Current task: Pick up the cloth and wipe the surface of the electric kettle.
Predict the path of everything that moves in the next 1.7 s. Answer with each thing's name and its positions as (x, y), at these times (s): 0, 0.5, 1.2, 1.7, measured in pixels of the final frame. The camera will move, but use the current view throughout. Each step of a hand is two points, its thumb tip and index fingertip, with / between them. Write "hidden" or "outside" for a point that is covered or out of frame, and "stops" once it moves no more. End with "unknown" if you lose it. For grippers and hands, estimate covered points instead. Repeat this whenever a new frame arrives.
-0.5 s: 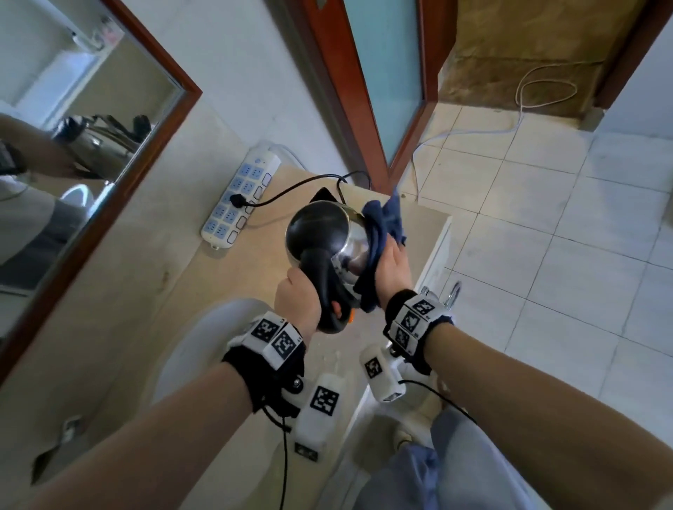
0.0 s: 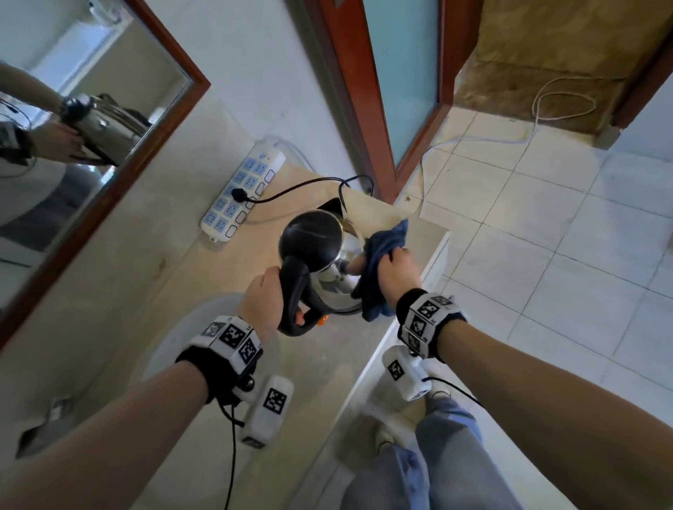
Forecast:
steel electric kettle with black lid and handle: (324, 264) (336, 270) (336, 270) hidden
dark blue cloth: (377, 265) (343, 174) outside outside
left hand: (300, 284)/(290, 286) (256, 255)/(248, 243) outside outside
right hand: (385, 253)/(382, 254) (333, 122)/(325, 140) outside outside

